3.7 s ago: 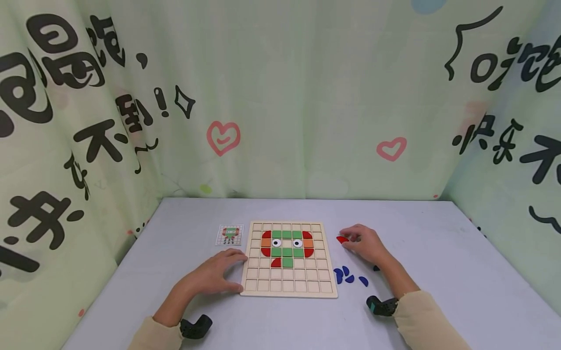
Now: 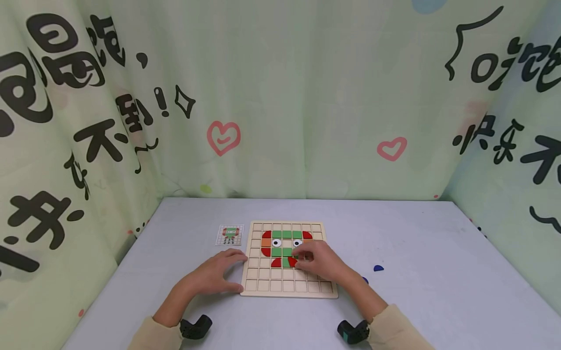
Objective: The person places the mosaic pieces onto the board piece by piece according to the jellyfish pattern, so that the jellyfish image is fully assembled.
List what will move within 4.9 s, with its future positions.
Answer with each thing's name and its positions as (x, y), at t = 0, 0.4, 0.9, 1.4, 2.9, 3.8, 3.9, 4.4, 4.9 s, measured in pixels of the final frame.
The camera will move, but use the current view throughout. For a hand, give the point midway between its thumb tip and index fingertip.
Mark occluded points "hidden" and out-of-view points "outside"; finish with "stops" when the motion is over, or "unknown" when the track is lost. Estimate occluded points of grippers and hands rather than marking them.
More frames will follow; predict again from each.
blue semicircle mosaic piece: hidden hidden hidden hidden (345, 269) (344, 265) (342, 265) (331, 266) (317, 270)
right hand: (300, 259) (299, 260) (303, 262) (311, 260) (349, 267) (347, 265) (346, 265) (333, 266) (321, 271)

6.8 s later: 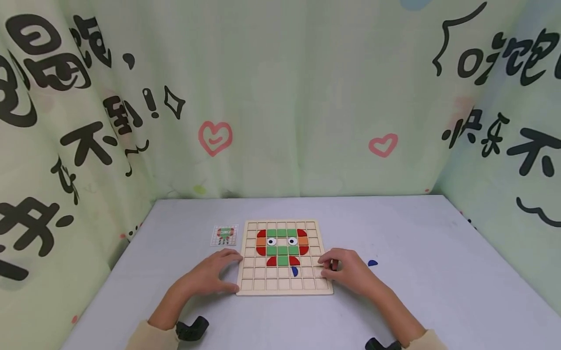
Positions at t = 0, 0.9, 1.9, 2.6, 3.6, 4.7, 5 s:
blue semicircle mosaic piece: hidden (332, 265) (330, 267) (331, 266) (307, 278) (297, 283) (297, 283)
right hand: (326, 267) (338, 264) (335, 266) (336, 266) (313, 277) (311, 277) (322, 274)

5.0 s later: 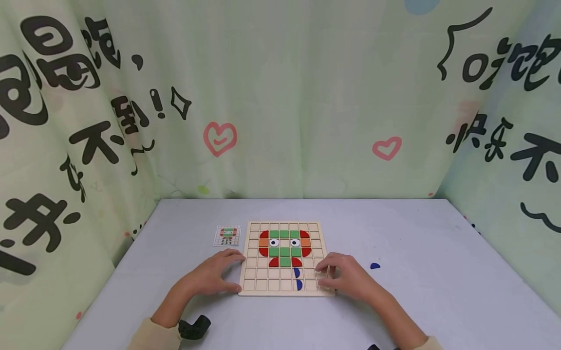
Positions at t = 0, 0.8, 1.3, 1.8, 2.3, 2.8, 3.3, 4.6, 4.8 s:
blue semicircle mosaic piece: (375, 265) (375, 265) (375, 267) (361, 274) (355, 277) (349, 277) (343, 277) (308, 271) (301, 271)
blue semicircle mosaic piece: (361, 279) (361, 279) (361, 279) (360, 280) (355, 284) (348, 286) (343, 289) hidden hidden
right hand: (324, 275) (362, 269) (376, 266) (368, 273) (364, 277) (355, 276) (348, 275) (313, 270) (305, 271)

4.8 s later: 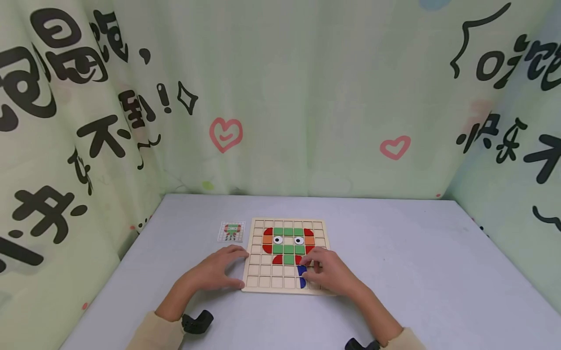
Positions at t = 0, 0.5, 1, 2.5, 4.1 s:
blue semicircle mosaic piece: (304, 269) (293, 270) stops
right hand: (309, 269) (296, 269) (296, 268) (307, 277) (307, 280)

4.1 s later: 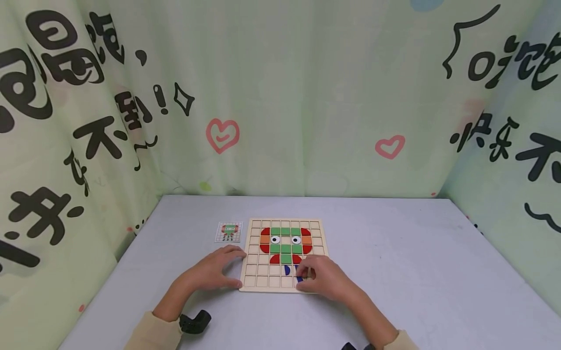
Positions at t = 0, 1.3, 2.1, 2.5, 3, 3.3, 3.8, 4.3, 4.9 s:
blue semicircle mosaic piece: (338, 273) (338, 273) (335, 274) (336, 272) (320, 271) (305, 275) (289, 279) stops
right hand: (304, 279) (343, 272) (339, 273) (341, 272) (325, 271) (312, 274) (296, 278) (297, 277) (326, 273)

